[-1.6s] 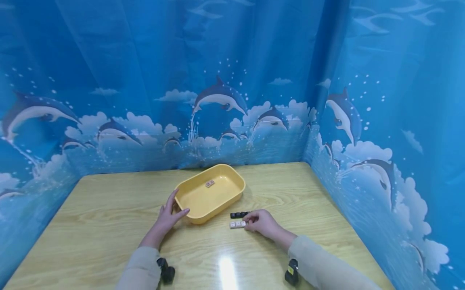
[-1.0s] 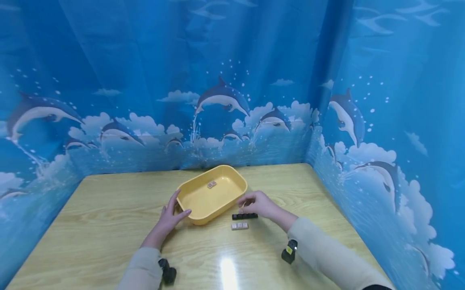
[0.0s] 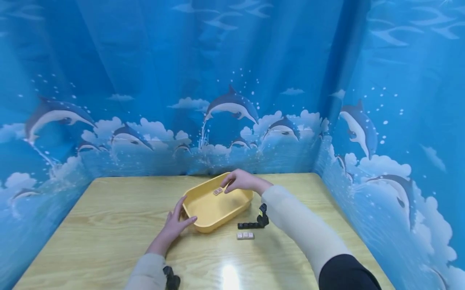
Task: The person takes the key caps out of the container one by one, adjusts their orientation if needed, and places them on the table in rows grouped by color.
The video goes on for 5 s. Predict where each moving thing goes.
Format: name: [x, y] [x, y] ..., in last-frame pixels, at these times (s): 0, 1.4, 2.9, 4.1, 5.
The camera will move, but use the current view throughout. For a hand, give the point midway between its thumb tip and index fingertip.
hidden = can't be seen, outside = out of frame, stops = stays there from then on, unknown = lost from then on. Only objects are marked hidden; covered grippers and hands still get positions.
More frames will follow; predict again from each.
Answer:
pale pink key cap: [220, 190] [219, 192] [224, 204] [247, 211] [260, 231]
right hand: [223, 190] [219, 196] [223, 206] [246, 214] [259, 232]

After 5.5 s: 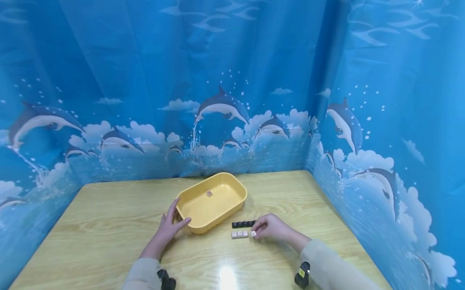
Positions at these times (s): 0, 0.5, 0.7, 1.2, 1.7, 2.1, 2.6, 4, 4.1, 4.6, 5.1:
right hand: [252, 235] [251, 235] [251, 236] [250, 235] [250, 235] [249, 227] [241, 214] [212, 195] [211, 195] [208, 198] [213, 203]

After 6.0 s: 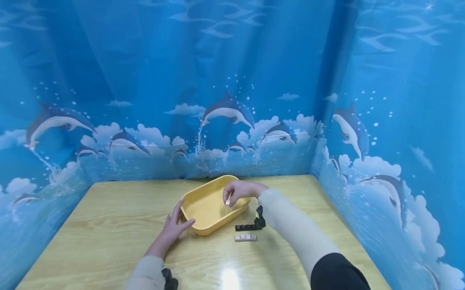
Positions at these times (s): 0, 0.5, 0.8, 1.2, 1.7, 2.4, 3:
pale pink key cap: [227, 202] [242, 210] [249, 214] [261, 223] [262, 230] [260, 236] [259, 236]
right hand: [227, 205] [241, 212] [248, 217] [260, 225] [261, 233] [259, 237] [259, 238]

